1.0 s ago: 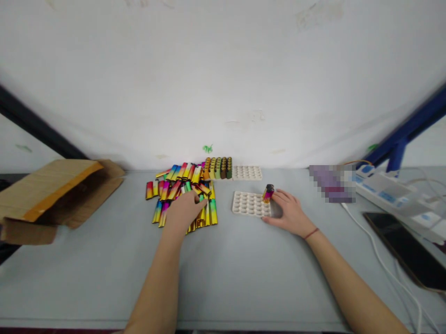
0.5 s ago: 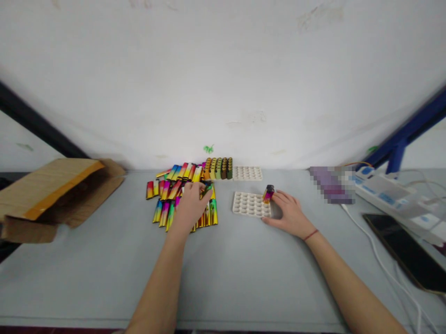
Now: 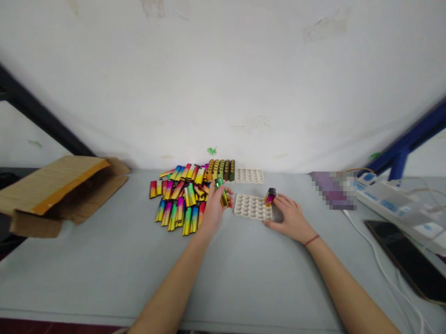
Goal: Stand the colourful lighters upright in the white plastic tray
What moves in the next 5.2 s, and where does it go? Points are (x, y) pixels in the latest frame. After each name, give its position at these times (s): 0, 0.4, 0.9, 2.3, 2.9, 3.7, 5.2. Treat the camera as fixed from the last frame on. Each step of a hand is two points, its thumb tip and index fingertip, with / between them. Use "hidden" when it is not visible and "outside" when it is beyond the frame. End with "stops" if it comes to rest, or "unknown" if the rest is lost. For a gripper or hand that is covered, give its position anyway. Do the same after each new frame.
green and gold lighter: (222, 192) (221, 197) (221, 197) (258, 205) (267, 209) (268, 203) (268, 203)
green and gold lighter: (215, 213) (215, 213) (215, 213) (215, 213) (215, 213) (215, 213) (219, 197)
left hand: (226, 185)/(224, 183) (218, 185)/(223, 204) (215, 185)/(223, 204) (261, 209)/(264, 203) (263, 210)/(269, 200) (214, 203)/(211, 205) (211, 183)/(224, 200)

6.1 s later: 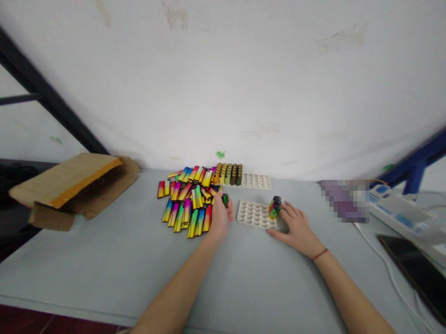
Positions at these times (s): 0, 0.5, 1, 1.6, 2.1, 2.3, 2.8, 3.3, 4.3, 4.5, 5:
green and gold lighter: (225, 200) (224, 200) (233, 195) (267, 216) (275, 218) stops
silver and gold lighter: (217, 218) (217, 218) (217, 218) (217, 218) (217, 218) (217, 218) (217, 218) (217, 223) (233, 202) (234, 198) (228, 199)
left hand: (222, 190)/(227, 206) (222, 193)/(226, 205) (236, 192)/(239, 196) (270, 222)/(274, 214) (270, 222)/(275, 215) (268, 222)/(277, 210) (258, 216)/(266, 202) (218, 211)/(212, 215) (232, 191)/(231, 192) (236, 190)/(234, 192) (226, 191)/(229, 206)

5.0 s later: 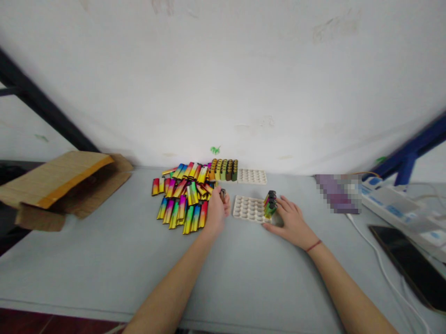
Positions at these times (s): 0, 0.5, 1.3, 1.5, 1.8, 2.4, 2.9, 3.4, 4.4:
silver and gold lighter: (223, 195) (223, 195) (245, 196) (261, 212) (264, 217) (269, 216) stops
red and gold lighter: (203, 214) (203, 214) (203, 214) (203, 214) (203, 214) (203, 214) (203, 214) (205, 217) (227, 193)
left hand: (221, 187)/(224, 202) (218, 185)/(224, 202) (247, 198)/(250, 197) (266, 217)/(268, 210) (269, 222)/(272, 215) (263, 219)/(273, 212) (256, 212)/(260, 199) (208, 208)/(200, 210) (228, 181)/(230, 191)

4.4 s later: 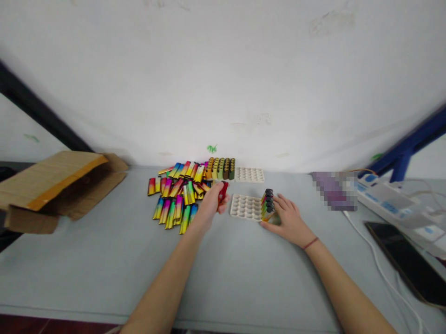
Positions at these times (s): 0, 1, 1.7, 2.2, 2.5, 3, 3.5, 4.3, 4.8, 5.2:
red and gold lighter: (223, 192) (221, 197) (220, 196) (250, 194) (253, 195) (258, 199) (260, 197) stops
blue and gold lighter: (193, 213) (193, 213) (193, 213) (193, 213) (193, 213) (193, 213) (193, 213) (198, 208) (209, 204) (217, 201)
green and gold lighter: (190, 192) (190, 192) (190, 192) (190, 192) (190, 192) (190, 192) (190, 192) (190, 192) (195, 199) (196, 204)
left hand: (225, 180)/(227, 190) (217, 183)/(222, 204) (215, 186)/(224, 195) (252, 198)/(255, 192) (253, 199)/(256, 191) (256, 202)/(260, 195) (250, 205)/(261, 189) (227, 207)/(222, 210) (221, 207)/(222, 203) (213, 207)/(216, 197)

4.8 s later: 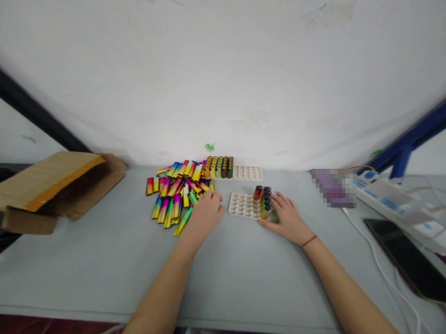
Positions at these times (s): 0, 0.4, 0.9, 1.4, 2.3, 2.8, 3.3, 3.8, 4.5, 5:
blue and gold lighter: (206, 203) (214, 200) (218, 188) (219, 194) (218, 194) (242, 193) (251, 196) (256, 197) stops
green and gold lighter: (193, 198) (193, 203) (194, 212) (194, 212) (194, 212) (194, 212) (194, 212) (194, 212) (194, 212) (193, 216)
left hand: (220, 206)/(221, 202) (211, 206)/(214, 196) (224, 186)/(224, 185) (216, 186)/(220, 198) (215, 186)/(221, 198) (243, 195)/(246, 190) (250, 200)/(255, 193) (253, 200)/(259, 190) (198, 204)/(193, 206) (200, 203)/(193, 205)

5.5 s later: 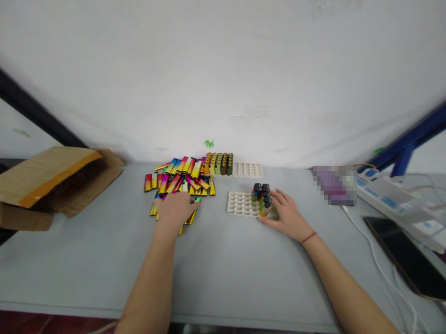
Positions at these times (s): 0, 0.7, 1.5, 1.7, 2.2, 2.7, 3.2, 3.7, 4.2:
green and gold lighter: (194, 206) (222, 187) (227, 197) (227, 196) (227, 195) (247, 194) (253, 199) stops
left hand: (200, 203)/(193, 208) (222, 175)/(225, 178) (226, 184)/(229, 204) (226, 184)/(230, 204) (224, 183)/(232, 199) (246, 196)/(248, 191) (253, 203)/(255, 195) (248, 204)/(255, 193) (221, 203)/(212, 198)

